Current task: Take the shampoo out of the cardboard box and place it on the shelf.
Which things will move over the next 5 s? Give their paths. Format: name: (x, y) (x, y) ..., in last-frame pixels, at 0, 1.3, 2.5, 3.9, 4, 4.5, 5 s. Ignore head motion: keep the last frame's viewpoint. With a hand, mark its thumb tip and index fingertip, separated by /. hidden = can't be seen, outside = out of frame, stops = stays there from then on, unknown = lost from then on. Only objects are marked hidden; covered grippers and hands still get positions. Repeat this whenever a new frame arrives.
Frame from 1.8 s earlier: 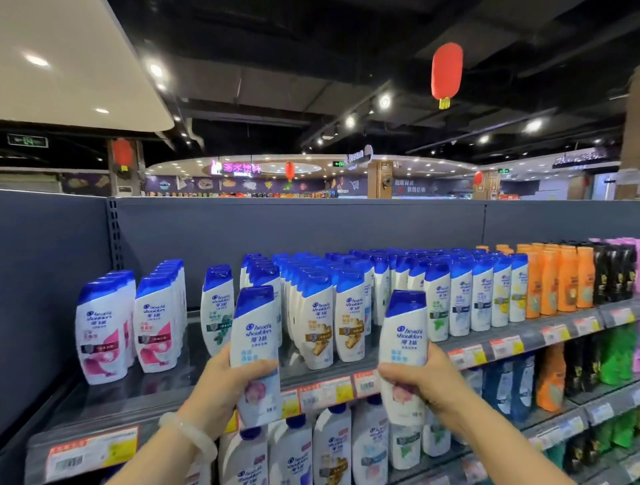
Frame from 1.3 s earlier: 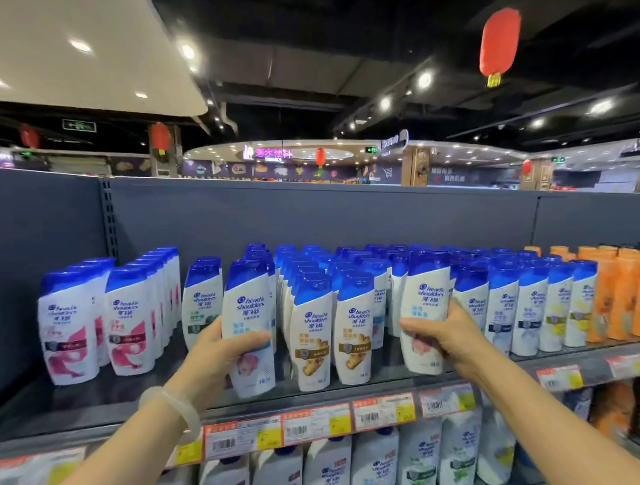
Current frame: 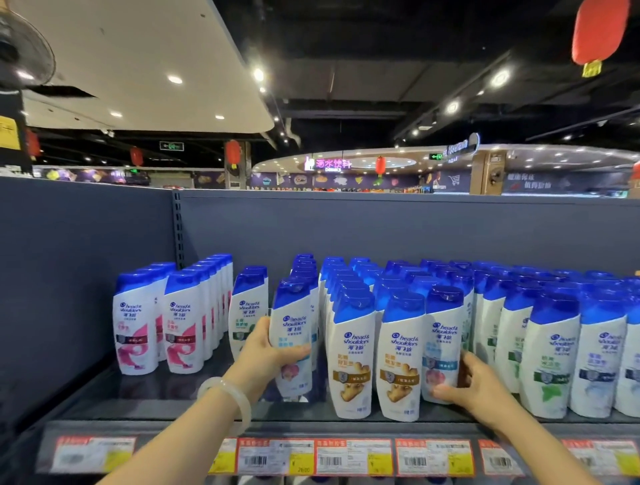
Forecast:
left hand: (309, 353)/(293, 328) (311, 345)/(291, 329) (274, 384)/(249, 360) unknown
right hand: (428, 397)/(435, 357) (425, 393)/(436, 359) (440, 359)/(453, 342) outside outside outside outside

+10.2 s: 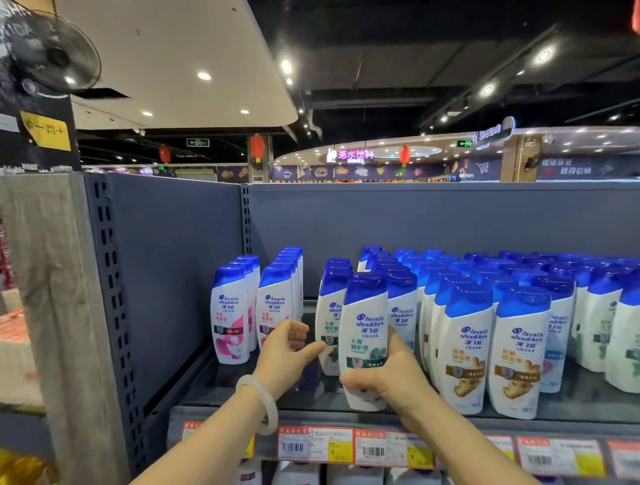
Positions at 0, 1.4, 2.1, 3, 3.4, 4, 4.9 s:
white shampoo bottle, dark green label: (364, 342) (337, 333) (336, 330) hidden hidden hidden hidden
left hand: (323, 340)/(310, 327) (341, 387)/(338, 333) (337, 390)/(328, 340) outside outside outside outside
right hand: (342, 382)/(355, 338) (317, 368)/(347, 332) (318, 373)/(354, 337) outside outside outside outside

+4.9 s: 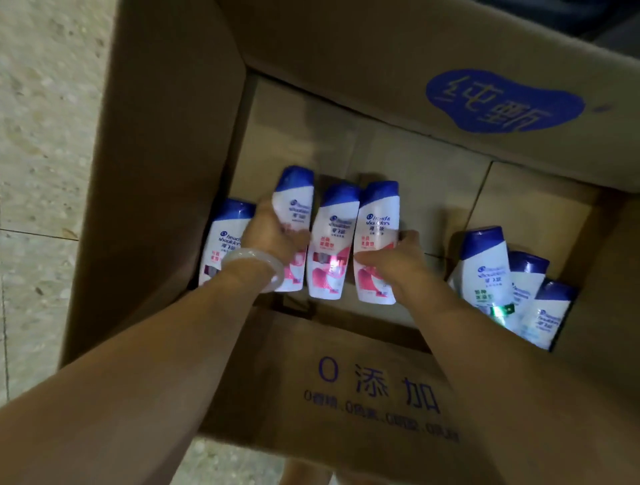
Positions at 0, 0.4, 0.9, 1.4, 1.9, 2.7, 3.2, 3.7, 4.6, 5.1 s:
white shampoo bottle, pink label: (290, 230) (350, 228) hidden hidden hidden hidden hidden hidden hidden hidden
white shampoo bottle, pink label: (376, 242) (611, 281) hidden hidden hidden hidden hidden hidden hidden hidden
left hand: (308, 228)/(283, 203) (421, 245)/(336, 151) unknown
right hand: (356, 256)/(383, 233) (522, 336)/(524, 263) unknown

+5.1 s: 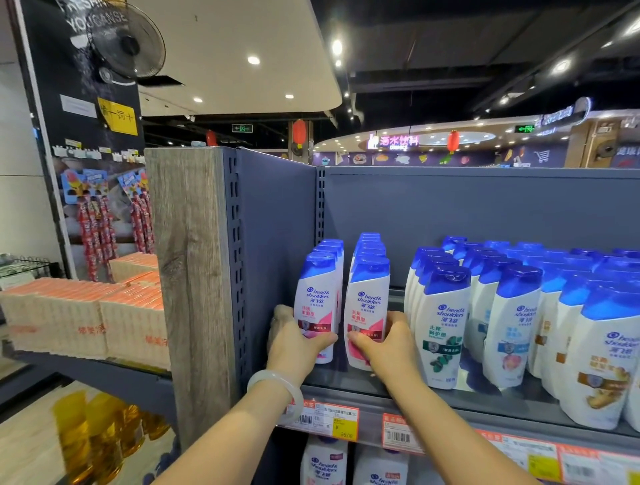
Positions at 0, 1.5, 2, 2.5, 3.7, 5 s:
left hand: (333, 334)/(301, 314) outside outside outside outside outside
right hand: (350, 332)/(375, 315) outside outside outside outside outside

